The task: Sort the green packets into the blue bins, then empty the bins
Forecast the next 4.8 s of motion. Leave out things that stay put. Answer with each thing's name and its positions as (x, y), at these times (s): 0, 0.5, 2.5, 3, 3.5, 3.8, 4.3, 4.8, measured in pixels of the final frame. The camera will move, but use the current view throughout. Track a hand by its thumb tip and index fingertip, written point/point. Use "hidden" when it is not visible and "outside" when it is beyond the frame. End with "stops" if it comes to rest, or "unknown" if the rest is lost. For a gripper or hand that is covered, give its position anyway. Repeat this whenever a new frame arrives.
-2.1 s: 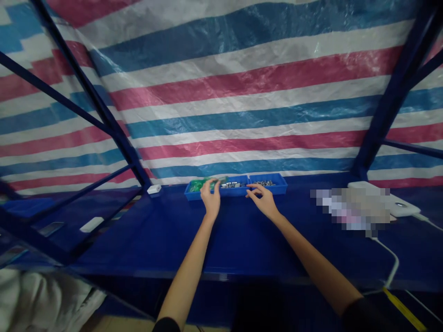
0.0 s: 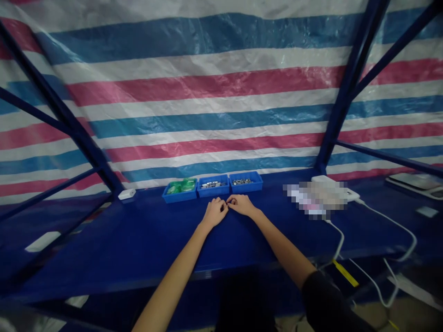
blue plastic bin: (246, 182) (247, 181) (261, 196) (259, 192) (250, 190) (256, 187) (252, 171) (256, 175)
pile of small metal screws: (244, 182) (242, 183) (264, 200) (259, 207) (255, 208) stops
left hand: (227, 206)/(225, 211) (226, 205)/(225, 210) (261, 200)/(263, 188) unknown
right hand: (229, 204)/(227, 204) (240, 191)/(240, 180) (260, 215)/(273, 193) (262, 216)/(262, 196) (262, 214)/(250, 199) (265, 211)/(255, 194) (262, 176)/(267, 161) (266, 177)/(267, 171)

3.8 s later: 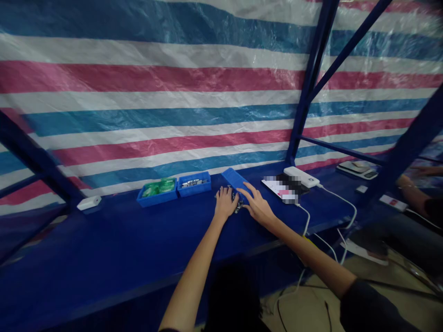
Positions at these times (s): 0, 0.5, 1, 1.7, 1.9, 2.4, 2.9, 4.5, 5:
blue plastic bin: (236, 181) (233, 166) (237, 170) (231, 177) stops
blue plastic bin: (194, 184) (194, 184) (194, 184) (198, 188) (197, 191) (194, 210) (204, 208) (205, 202) (210, 193)
pile of grey metal parts: (194, 183) (194, 183) (194, 183) (197, 188) (197, 191) (196, 210) (206, 205) hidden hidden
left hand: (236, 195)/(233, 189) (231, 189)/(226, 180) (222, 189)/(226, 189) (216, 193)/(209, 189) (216, 198)/(209, 193) (214, 220)/(210, 216) (219, 217)/(216, 216) unknown
right hand: (246, 204)/(236, 188) (242, 171)/(245, 157) (245, 172)/(246, 167) (242, 175)/(240, 169) (241, 175)/(239, 169) (228, 187)/(225, 182) (227, 209)/(233, 197) (211, 223)/(203, 214) (217, 215)/(212, 207)

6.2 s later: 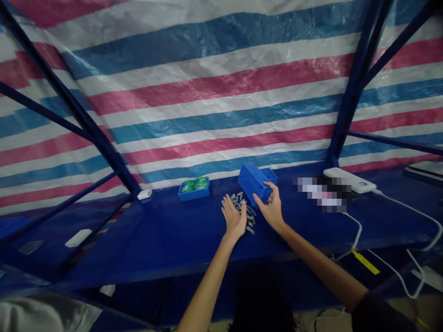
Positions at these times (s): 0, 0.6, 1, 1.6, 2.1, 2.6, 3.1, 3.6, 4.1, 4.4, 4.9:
blue plastic bin: (255, 184) (236, 172) (227, 180) stops
blue plastic bin: (194, 190) (194, 190) (194, 190) (194, 187) (192, 194) (210, 212) (217, 213) (209, 207) (207, 202) (213, 187) (206, 191)
bunch of green packets: (195, 185) (195, 185) (195, 185) (194, 183) (192, 191) (210, 210) (214, 207) (201, 212) (200, 217) (204, 217) (206, 221)
left hand: (242, 203)/(226, 195) (229, 184)/(233, 183) (224, 185)/(227, 184) (213, 186)/(209, 184) (205, 199)/(204, 197) (218, 228)/(220, 223) (216, 231)/(214, 231) (200, 213)/(200, 204) (193, 214)/(192, 209) (196, 218)/(188, 209) (204, 204)/(212, 201)
right hand: (257, 195)/(265, 183) (261, 192)/(266, 178) (265, 192)/(264, 184) (264, 188)/(263, 181) (263, 185)/(261, 177) (244, 199)/(242, 195) (226, 207)/(228, 199) (208, 226)/(207, 208) (208, 223)/(205, 205) (216, 203)/(214, 184) (233, 181)/(232, 170)

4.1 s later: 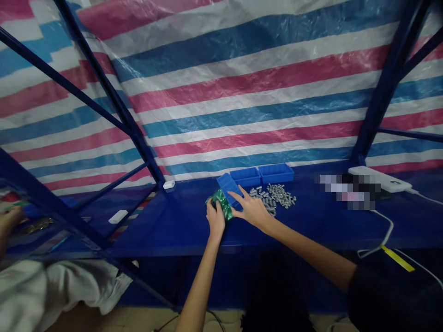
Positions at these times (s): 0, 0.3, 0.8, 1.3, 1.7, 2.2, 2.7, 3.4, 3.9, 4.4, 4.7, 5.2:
blue plastic bin: (230, 189) (238, 175) (230, 180) (214, 179) stops
bunch of green packets: (222, 205) (226, 205) (228, 208) (228, 208) (231, 202) (225, 203) stops
left hand: (216, 201)/(214, 197) (219, 205)/(212, 196) (228, 192)/(234, 190) (213, 183)/(219, 182) (240, 205)/(240, 189) (261, 197)/(262, 181) (238, 176)/(224, 173) (274, 187)/(274, 187) (276, 178)/(274, 177) (272, 173)/(273, 174) (273, 171)/(273, 173) (286, 192)/(280, 188)
right hand: (231, 209)/(228, 192) (241, 189)/(239, 173) (257, 170)/(254, 161) (279, 177)/(275, 172) (280, 180)/(282, 175) (284, 177)/(284, 172) (282, 179)/(284, 169) (275, 185)/(274, 186) (276, 177)/(272, 174) (272, 177)/(269, 179) (273, 174)/(270, 176) (281, 170)/(279, 172)

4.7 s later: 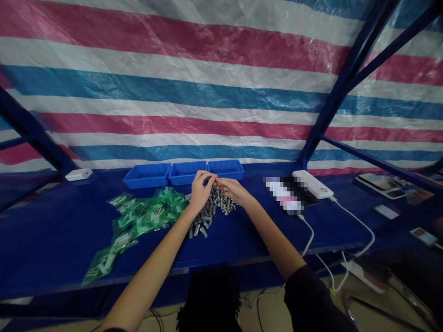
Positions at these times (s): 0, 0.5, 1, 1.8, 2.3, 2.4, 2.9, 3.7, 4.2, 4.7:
left hand: (215, 176)/(217, 177) (229, 200)/(225, 193) (227, 199)/(227, 195) (227, 200)/(225, 200) (221, 190)/(223, 185) (221, 186)/(221, 182) (218, 178)/(216, 176) (228, 202)/(224, 199) (225, 201)/(224, 199) (221, 203)/(223, 201)
right hand: (217, 179)/(213, 181) (228, 173)/(227, 174) (227, 177)/(225, 173) (228, 178)/(225, 177) (223, 179)/(221, 183) (222, 178)/(219, 186) (217, 177)/(216, 178) (230, 169)/(230, 167) (224, 183)/(222, 184) (222, 190)/(221, 190)

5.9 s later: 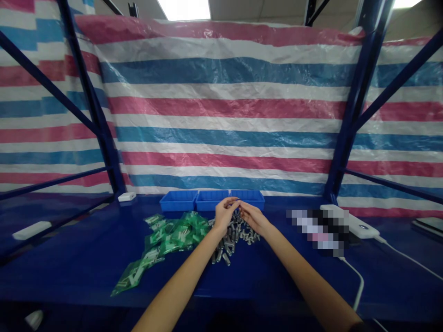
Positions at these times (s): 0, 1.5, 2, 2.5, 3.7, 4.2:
left hand: (240, 201)/(238, 198) (243, 221)/(243, 223) (244, 209)/(242, 204) (240, 202)/(241, 200) (245, 221)/(244, 221) (242, 219)/(242, 222)
right hand: (239, 203)/(237, 202) (243, 218)/(241, 216) (242, 202)/(242, 200) (241, 202)/(241, 200) (250, 199)/(249, 203) (249, 200)/(247, 197)

